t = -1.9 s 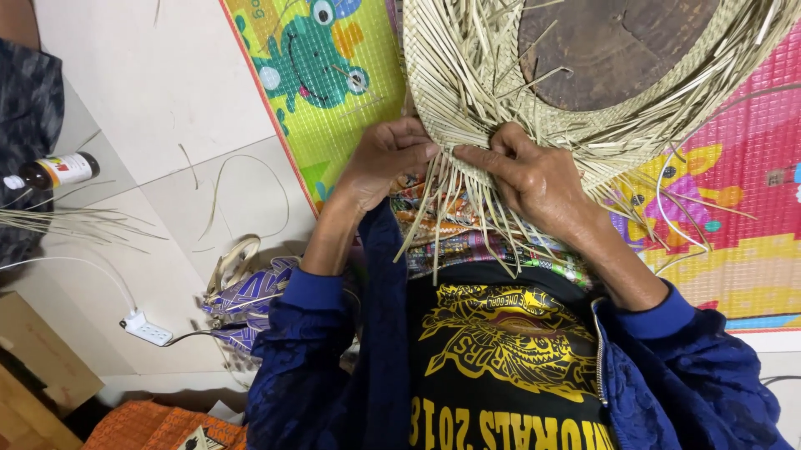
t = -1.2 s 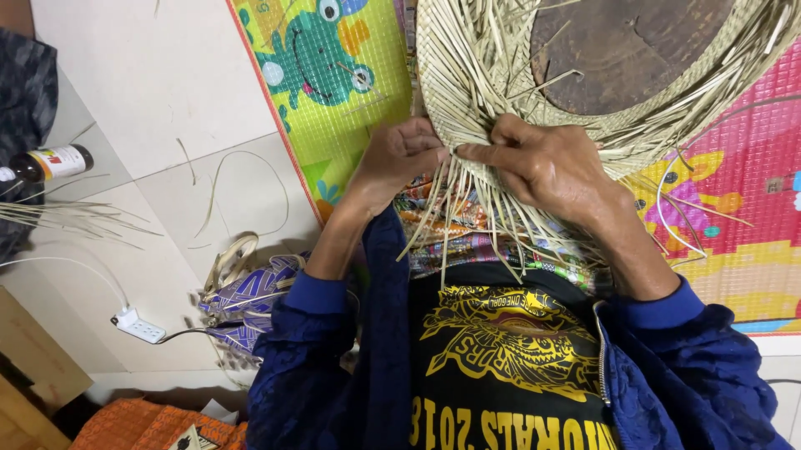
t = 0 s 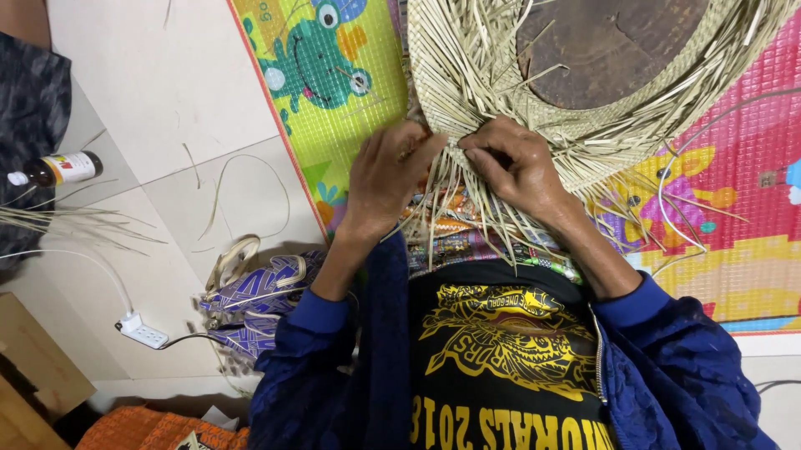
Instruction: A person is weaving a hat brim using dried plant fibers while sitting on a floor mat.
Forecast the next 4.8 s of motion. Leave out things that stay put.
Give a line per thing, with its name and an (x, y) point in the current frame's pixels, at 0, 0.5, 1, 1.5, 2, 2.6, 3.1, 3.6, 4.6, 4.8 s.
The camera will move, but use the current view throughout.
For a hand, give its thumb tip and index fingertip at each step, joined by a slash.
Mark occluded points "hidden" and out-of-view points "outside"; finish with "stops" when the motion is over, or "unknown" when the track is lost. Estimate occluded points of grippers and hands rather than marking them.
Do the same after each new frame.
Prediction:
left hand: (425, 151)/(443, 132) (412, 157)/(414, 156) (429, 161)/(435, 152) (427, 154)/(436, 145) (430, 157)/(434, 148) (434, 150)/(434, 142) (439, 138)/(431, 148) (441, 139)/(433, 151) (448, 149)/(437, 142) (449, 153)/(437, 145)
right hand: (470, 154)/(465, 149) (471, 154)/(466, 151) (475, 156)/(469, 153) (478, 157)/(470, 155) (477, 158)/(471, 157) (494, 157)/(465, 146) (495, 157)/(456, 150) (601, 172)/(566, 151) (497, 160)/(468, 154) (497, 160)/(467, 152)

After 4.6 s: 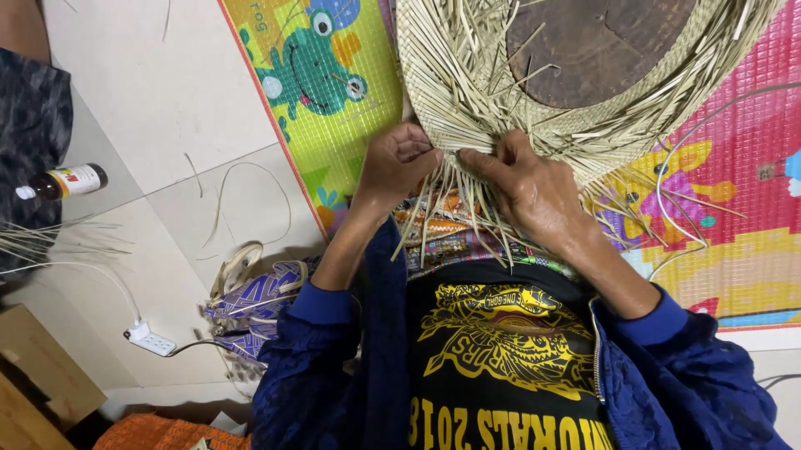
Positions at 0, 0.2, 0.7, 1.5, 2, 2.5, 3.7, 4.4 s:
left hand: (443, 154)/(433, 148) (445, 158)/(433, 151) (452, 152)/(436, 151) (436, 156)/(429, 147) (441, 160)/(435, 154) (414, 163)/(417, 132) (436, 165)/(437, 159) (436, 160)/(435, 153)
right hand: (492, 164)/(463, 159) (492, 165)/(462, 157) (485, 161)/(464, 162) (489, 158)/(456, 161) (497, 152)/(468, 161) (477, 161)/(472, 160) stops

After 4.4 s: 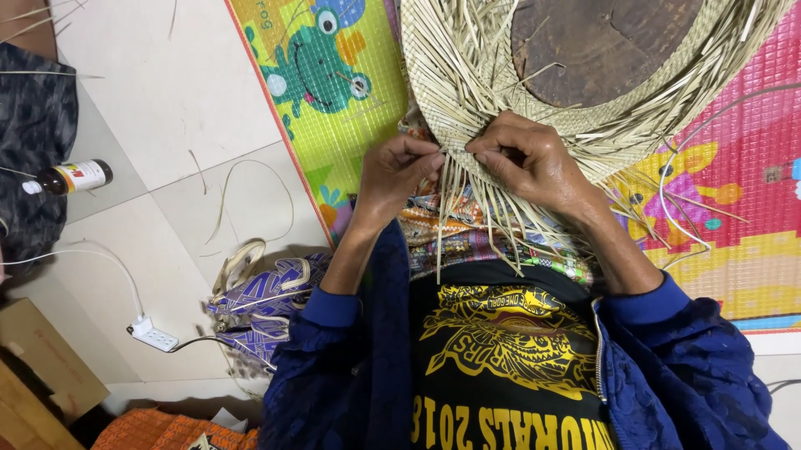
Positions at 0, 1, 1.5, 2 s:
left hand: (438, 158)/(437, 151) (453, 154)/(443, 150) (447, 144)/(438, 157) (449, 138)/(433, 150)
right hand: (477, 158)/(475, 154) (492, 165)/(469, 152) (498, 159)/(458, 143) (482, 165)/(456, 146)

